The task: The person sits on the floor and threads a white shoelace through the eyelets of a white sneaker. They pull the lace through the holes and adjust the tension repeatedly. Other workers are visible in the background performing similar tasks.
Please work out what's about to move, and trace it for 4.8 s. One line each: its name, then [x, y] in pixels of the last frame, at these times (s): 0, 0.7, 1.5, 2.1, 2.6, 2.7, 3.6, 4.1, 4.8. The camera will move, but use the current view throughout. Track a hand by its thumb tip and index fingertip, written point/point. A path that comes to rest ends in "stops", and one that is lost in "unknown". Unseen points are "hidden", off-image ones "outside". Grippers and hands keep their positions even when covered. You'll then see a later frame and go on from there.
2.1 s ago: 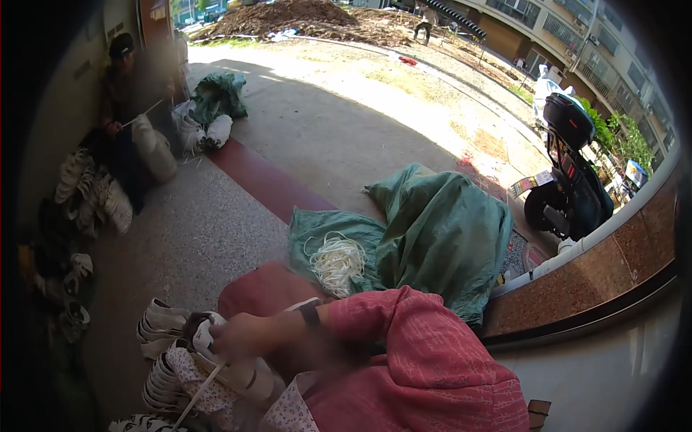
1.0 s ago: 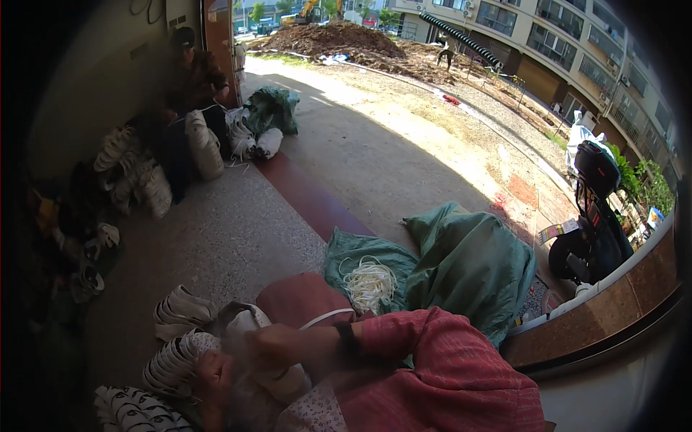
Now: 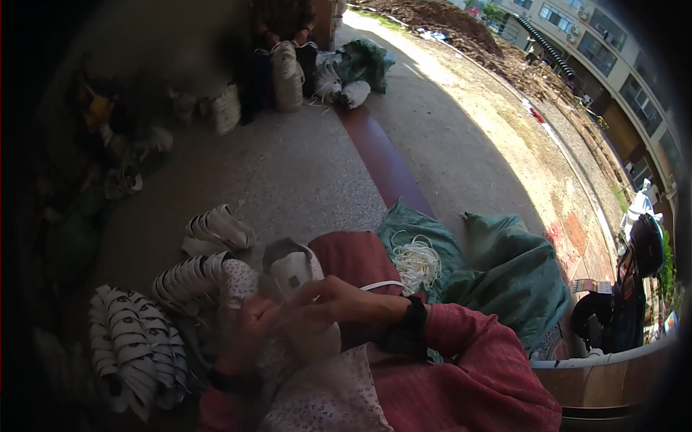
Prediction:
white shoelace: [365, 287] [298, 319] [302, 312] [322, 290] [315, 292] [319, 289] [327, 274] [302, 288] [316, 283]
left hand: [279, 313]/[275, 321] [291, 305]/[285, 315] [292, 306]/[283, 296] [316, 306]/[295, 299] [297, 307]/[295, 306] [297, 308]/[296, 305] [309, 289]/[313, 308] [181, 334]/[174, 332] [304, 295]/[293, 289]
right hand: [301, 316]/[294, 312] [310, 310]/[305, 307] [307, 280]/[302, 277] [359, 194]/[358, 208] [410, 173]/[409, 175] [444, 167]/[445, 169] [475, 203]/[467, 194] [446, 210]/[443, 208] [340, 281]/[334, 273]

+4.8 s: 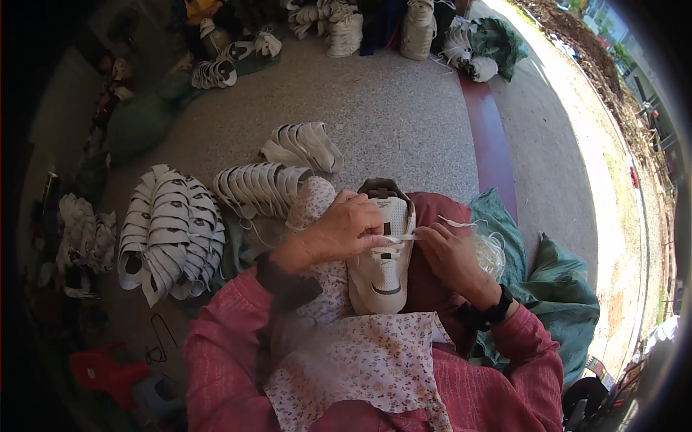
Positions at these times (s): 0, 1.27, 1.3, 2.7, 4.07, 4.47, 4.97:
white shoelace: [399, 238] [379, 237] [379, 237] [396, 235] [389, 241] stops
left hand: [383, 246]/[374, 235] [204, 240]/[211, 227] [202, 245]/[209, 232] [377, 195]/[373, 187] [385, 196]/[383, 194] [392, 194]/[391, 194] [391, 193]/[392, 194]
right hand: [423, 245]/[420, 234] [560, 237]/[558, 230] [559, 240]/[558, 232] [397, 186]/[397, 174] [393, 190]/[394, 175] stops

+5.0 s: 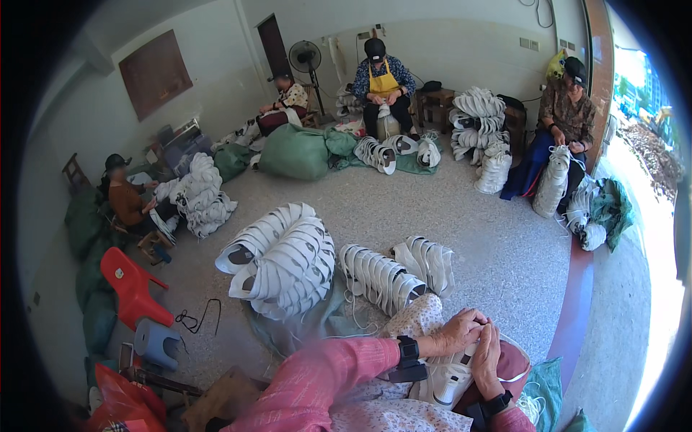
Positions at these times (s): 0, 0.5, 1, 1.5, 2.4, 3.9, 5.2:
white shoelace: [462, 367] [460, 368] [459, 370] [462, 364] [458, 368] [475, 362] [457, 368]
left hand: [482, 333]/[482, 334] [481, 333]/[484, 323] [480, 330]/[483, 320] [480, 328]/[481, 324] [479, 346]/[477, 335] [479, 356]/[481, 344] [478, 342]/[479, 335]
right hand: [489, 328]/[487, 320] [487, 330]/[488, 322] [486, 330]/[488, 322] [485, 325]/[488, 319] [493, 329]/[486, 322] [524, 410]/[520, 411] [490, 372]/[496, 361]

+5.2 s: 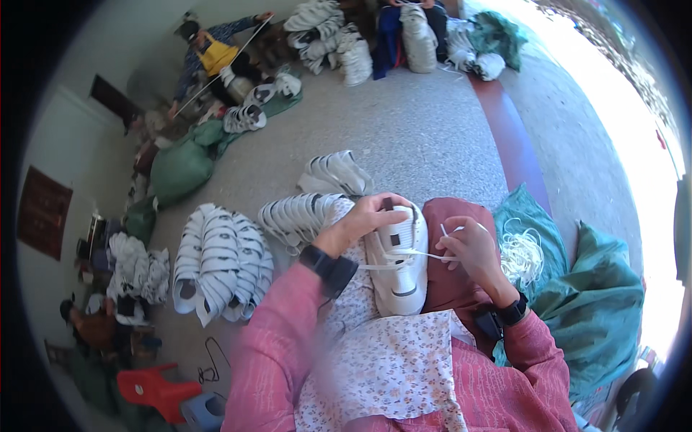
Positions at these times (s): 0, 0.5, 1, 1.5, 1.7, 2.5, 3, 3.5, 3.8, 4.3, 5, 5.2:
white shoelace: [409, 253] [420, 256] [421, 257] [441, 253] [439, 252] [438, 249] [433, 247] [393, 230] [404, 252] [403, 249] [392, 250] [388, 254]
white sneaker: [397, 257] [405, 260] [404, 259] [408, 258] [407, 255] [412, 253] [409, 255] [399, 260] stops
left hand: [407, 217]/[406, 209] [409, 248]/[411, 241] [416, 246]/[416, 241] [424, 242]/[423, 238] [424, 242]/[423, 238] [434, 237]/[429, 235] [429, 236]/[425, 235] [283, 171]/[281, 167] [368, 261]/[359, 251] [361, 250]/[364, 257] [320, 258]/[328, 244] [318, 270]/[329, 255]
right hand: [445, 239]/[446, 225] [438, 249]/[434, 247] [434, 247]/[433, 245] [444, 245]/[429, 216] [442, 243]/[432, 218] [438, 245]/[441, 221] [437, 244]/[437, 224] [433, 232]/[424, 216] [448, 238]/[445, 237] [451, 239]/[441, 242] [455, 249]/[444, 243] [456, 267]/[448, 267]

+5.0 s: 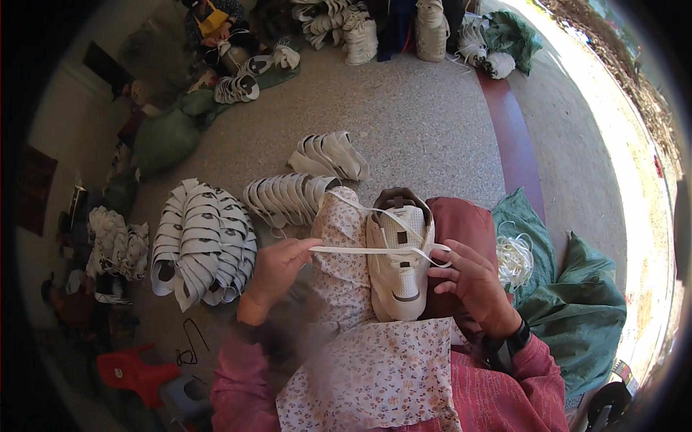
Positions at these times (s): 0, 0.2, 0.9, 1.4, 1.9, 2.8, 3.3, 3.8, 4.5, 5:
white shoelace: [389, 251] [387, 257] [398, 246] [415, 254] [400, 245] [405, 250] [405, 255] [411, 237] [405, 244] [386, 242]
left hand: [308, 255]/[318, 240] [307, 272]/[320, 256] [321, 226]/[328, 210] [409, 235]/[406, 225] [362, 226]/[356, 220] [395, 263]/[391, 247] [385, 282]/[373, 272] [397, 243]/[400, 231] [403, 194]/[395, 189] [347, 247]/[372, 251]
right hand: [458, 254]/[444, 245] [457, 274]/[446, 271] [452, 247]/[446, 251] [450, 242]/[447, 256] [442, 249]/[433, 257] [429, 250]/[426, 243] [441, 252]/[429, 244] [434, 250]/[432, 242] [440, 257]/[430, 212] [414, 220]/[418, 215]

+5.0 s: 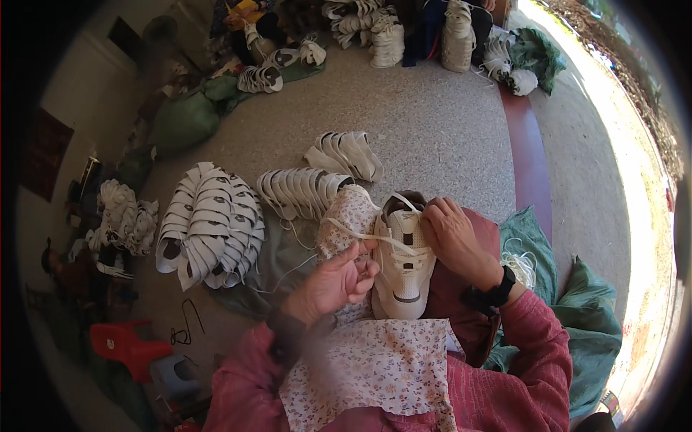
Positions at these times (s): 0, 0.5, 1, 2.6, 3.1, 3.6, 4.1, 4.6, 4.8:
white shoelace: [394, 242] [392, 235] [404, 250] [392, 254] [395, 257] [399, 253] [390, 255] [418, 253] [416, 250]
left hand: [355, 242]/[379, 249] [298, 199]/[312, 199] [213, 215]/[221, 207] [379, 245]/[377, 242] [384, 250]/[380, 252] [388, 242]/[393, 224] [391, 252]/[387, 241] [405, 262]/[403, 251] [392, 257]/[392, 252]
right hand: [423, 223]/[427, 219] [445, 218]/[433, 228] [586, 265]/[576, 280] [408, 262]/[403, 250] [407, 263]/[404, 251] [417, 241]/[414, 232] [401, 246]/[396, 240] [438, 181]/[431, 196] [494, 151]/[491, 155]

